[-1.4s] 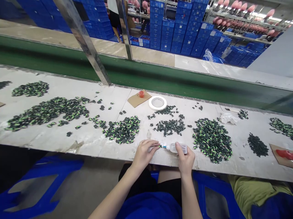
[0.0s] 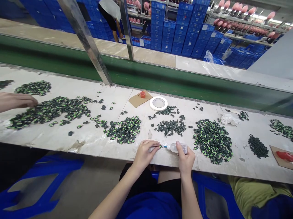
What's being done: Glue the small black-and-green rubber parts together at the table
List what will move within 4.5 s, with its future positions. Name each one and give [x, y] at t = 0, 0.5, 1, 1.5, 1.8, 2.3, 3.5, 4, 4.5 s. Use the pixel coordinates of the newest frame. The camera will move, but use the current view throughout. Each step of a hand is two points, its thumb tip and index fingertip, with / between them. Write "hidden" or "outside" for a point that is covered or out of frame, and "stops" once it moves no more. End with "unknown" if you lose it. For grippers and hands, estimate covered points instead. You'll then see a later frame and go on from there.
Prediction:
clear glue bottle with blue tip: [177, 148] [179, 143] [171, 142] stops
black-and-green rubber part: [161, 147] [161, 147] [160, 148] [160, 148] [160, 146] [160, 148] [166, 151] [168, 154] [167, 155]
small black rubber piece: hidden hidden hidden [184, 137] [183, 135] [186, 137] [185, 140] [170, 154] [169, 156]
left hand: [160, 146]/[161, 145] [159, 147]/[160, 145] [158, 148]/[160, 146] [158, 148]/[160, 148] [158, 146]/[158, 146] [158, 151]/[160, 149] [164, 152]/[167, 150] [166, 155]/[169, 154] [166, 157]/[169, 156]
right hand: [177, 143]/[178, 153] [175, 146]/[180, 143] [185, 137]/[183, 132] [185, 137]/[182, 139] [186, 138]/[181, 136] [191, 137]/[186, 136] [186, 139]/[183, 142] [172, 156]/[167, 155] [171, 159]/[166, 156]

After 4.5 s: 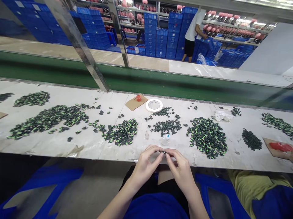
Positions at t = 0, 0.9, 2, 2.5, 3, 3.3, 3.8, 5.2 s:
clear glue bottle with blue tip: [167, 139] [167, 139] [167, 139] [174, 142] [191, 147] [189, 147] [187, 147] [173, 147]
left hand: [162, 153]/[165, 152] [163, 157]/[163, 155] [138, 125]/[137, 123] [145, 151]/[151, 136] [149, 128]/[151, 130] [153, 136]/[155, 138] [155, 151]/[161, 154] [157, 151]/[157, 147]
right hand: [167, 155]/[162, 153] [167, 158]/[164, 158] [163, 146]/[169, 137] [170, 147]/[174, 143] [194, 149]/[192, 146] [195, 147]/[189, 146] [191, 145]/[187, 146] [174, 143]/[176, 152]

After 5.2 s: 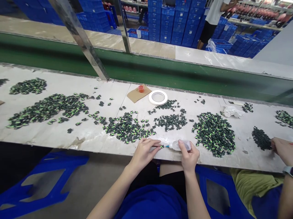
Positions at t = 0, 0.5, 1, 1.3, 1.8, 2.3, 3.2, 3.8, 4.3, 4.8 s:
clear glue bottle with blue tip: [179, 145] [179, 145] [190, 138] [170, 135] [168, 138] stops
black-and-green rubber part: [162, 146] [162, 146] [162, 146] [162, 147] [155, 148] [164, 147] [171, 149] [173, 154] [182, 149] hidden
small black rubber piece: hidden hidden hidden hidden [169, 128] [184, 137] [173, 149] [174, 154] [184, 149] hidden
left hand: [161, 147]/[161, 143] [160, 147]/[161, 143] [161, 147]/[162, 144] [161, 146]/[163, 147] [154, 148]/[157, 147] [162, 148]/[164, 146] [169, 152]/[172, 149] [172, 155]/[174, 154] [165, 151]/[166, 143] [153, 129]/[152, 131]
right hand: [180, 141]/[181, 150] [179, 140]/[180, 149] [188, 139]/[192, 140] [165, 140]/[174, 133] [170, 128]/[168, 129] [183, 137]/[180, 135] [174, 152]/[172, 151] [174, 156]/[176, 144] [186, 151]/[185, 144] [165, 142]/[170, 133]

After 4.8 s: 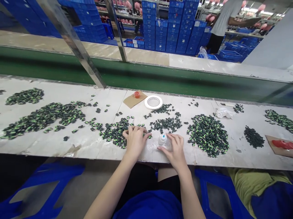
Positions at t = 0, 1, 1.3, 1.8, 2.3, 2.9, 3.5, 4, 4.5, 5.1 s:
clear glue bottle with blue tip: [164, 141] [176, 147] [174, 147] [173, 147] [175, 147] [177, 146] [180, 134] stops
black-and-green rubber part: hidden [159, 146] [159, 147] [159, 147] [159, 147] [159, 147] [159, 147] [142, 143] [150, 141] [156, 142]
small black rubber piece: hidden hidden hidden hidden hidden hidden hidden [162, 132] [159, 137] [159, 141]
left hand: [149, 132]/[148, 135] [156, 148]/[158, 146] [156, 147]/[157, 147] [156, 148]/[157, 148] [156, 148]/[157, 148] [156, 148]/[157, 148] [157, 147]/[159, 147] [139, 145]/[142, 144] [148, 143]/[151, 140] [154, 145]/[156, 143]
right hand: [160, 144]/[165, 135] [177, 144]/[178, 149] [174, 144]/[176, 151] [174, 144]/[176, 150] [176, 143]/[177, 150] [178, 143]/[179, 148] [175, 137]/[189, 132] [162, 133]/[159, 131] [159, 136]/[159, 137] [158, 142]/[157, 146]

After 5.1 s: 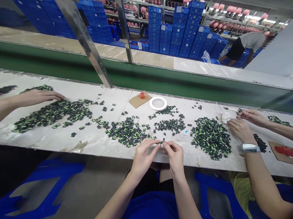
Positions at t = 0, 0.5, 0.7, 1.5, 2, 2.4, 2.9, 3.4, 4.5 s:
clear glue bottle with blue tip: [185, 134] [185, 134] [185, 134] [185, 134] [185, 134] [185, 134] [185, 134] [185, 134] [189, 148]
black-and-green rubber part: [161, 142] [162, 145] [164, 146] [166, 151] [164, 153] [166, 153] [166, 153] [183, 153] hidden
small black rubber piece: [163, 141] [164, 145] [165, 146] [168, 151] [166, 153] [167, 153] [168, 153] [184, 154] hidden
left hand: [159, 145]/[161, 143] [160, 147]/[162, 145] [161, 148]/[164, 146] [165, 153]/[168, 153] [162, 153]/[166, 152] [164, 154]/[167, 154] [165, 155]/[168, 155] [164, 150]/[166, 145] [163, 144]/[166, 145]
right hand: [163, 143]/[162, 146] [163, 147]/[161, 146] [166, 148]/[162, 148] [167, 153]/[168, 155] [166, 154]/[168, 157] [169, 156]/[166, 157] [169, 156]/[166, 157] [186, 155]/[184, 156] [189, 147]/[187, 145]

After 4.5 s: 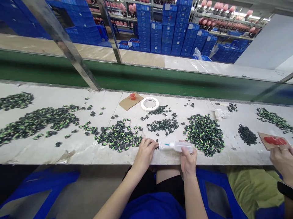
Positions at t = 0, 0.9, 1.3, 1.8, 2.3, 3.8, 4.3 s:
clear glue bottle with blue tip: [181, 147] [172, 144] [171, 144] [172, 144] [173, 144] [183, 141] [183, 141]
right hand: [182, 145]/[180, 143] [174, 139]/[173, 146] [173, 139]/[173, 147] [174, 139]/[174, 146] [176, 139]/[175, 147] [165, 147]/[163, 146] [162, 148]/[161, 146]

